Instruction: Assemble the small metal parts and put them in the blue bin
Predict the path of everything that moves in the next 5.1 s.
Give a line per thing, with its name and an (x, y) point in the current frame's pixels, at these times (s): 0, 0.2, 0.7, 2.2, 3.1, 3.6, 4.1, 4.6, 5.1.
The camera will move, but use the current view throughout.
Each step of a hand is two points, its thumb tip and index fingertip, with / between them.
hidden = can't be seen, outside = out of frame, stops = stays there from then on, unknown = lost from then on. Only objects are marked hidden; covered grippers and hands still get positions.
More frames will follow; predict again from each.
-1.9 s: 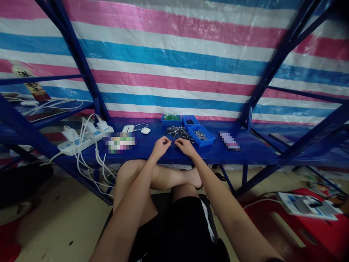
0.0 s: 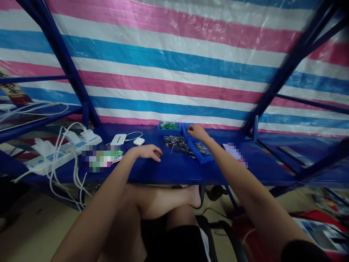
thin metal pin: hidden hidden (171, 150) (174, 157) stops
left hand: (160, 160)/(165, 155) (164, 158)/(168, 154) (170, 151)/(170, 151) (173, 160)/(173, 159) (172, 157)/(172, 158) (173, 159)/(173, 159) (173, 160)/(174, 158) (172, 160)/(172, 159) (171, 158)/(171, 157)
right hand: (189, 132)/(188, 132) (192, 129)/(192, 130) (174, 153)/(171, 151) (176, 158)/(174, 156) (174, 162)/(173, 164) (176, 159)/(174, 159) (176, 160)/(174, 160) (176, 160)/(174, 157) (177, 158)/(176, 161)

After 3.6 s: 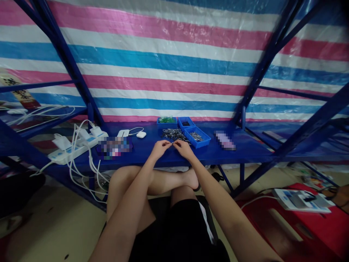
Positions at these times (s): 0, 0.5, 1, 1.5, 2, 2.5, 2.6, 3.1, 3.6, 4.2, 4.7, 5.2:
thin metal pin: (172, 143) (173, 144) (172, 143) (172, 143) (171, 143) (171, 142) (172, 142) (169, 142) (187, 133) hidden hidden hidden
left hand: (172, 144)/(172, 145) (172, 145)/(172, 144) (171, 145)/(171, 145) (170, 143)/(170, 144) (169, 142)/(169, 146) (169, 143)/(170, 144) (169, 142)/(170, 144) (166, 141)/(167, 145) (167, 141)/(169, 144) (167, 145)/(169, 144) stops
right hand: (174, 144)/(172, 144) (174, 145)/(172, 146) (174, 144)/(172, 143) (175, 143)/(174, 146) (175, 142)/(175, 147) (176, 143)/(175, 145) (176, 142)/(175, 147) (175, 145)/(170, 145) (190, 137)/(186, 136) (181, 144)/(180, 142) stops

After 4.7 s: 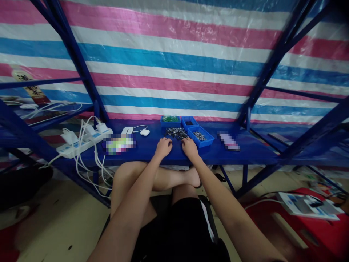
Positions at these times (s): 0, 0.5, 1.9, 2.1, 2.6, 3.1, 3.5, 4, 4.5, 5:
right hand: (185, 143)/(182, 142) (185, 142)/(183, 142) (178, 144)/(177, 145) (178, 144)/(177, 145) (180, 144)/(177, 144) (177, 143)/(176, 145) stops

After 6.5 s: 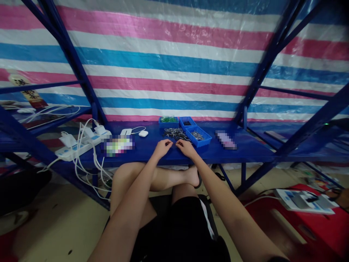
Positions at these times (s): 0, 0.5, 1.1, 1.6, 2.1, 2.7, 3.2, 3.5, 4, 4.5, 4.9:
small dark metal part: (174, 143) (174, 143) (174, 142) (174, 142) (186, 120) hidden hidden hidden hidden hidden hidden
right hand: (177, 145)/(175, 146) (177, 144)/(175, 145) (177, 143)/(176, 145) (177, 144)/(176, 145) (187, 119)/(187, 120) (180, 124)/(179, 124) (176, 138)/(175, 138) (175, 139)/(175, 139) (176, 142)/(173, 142) stops

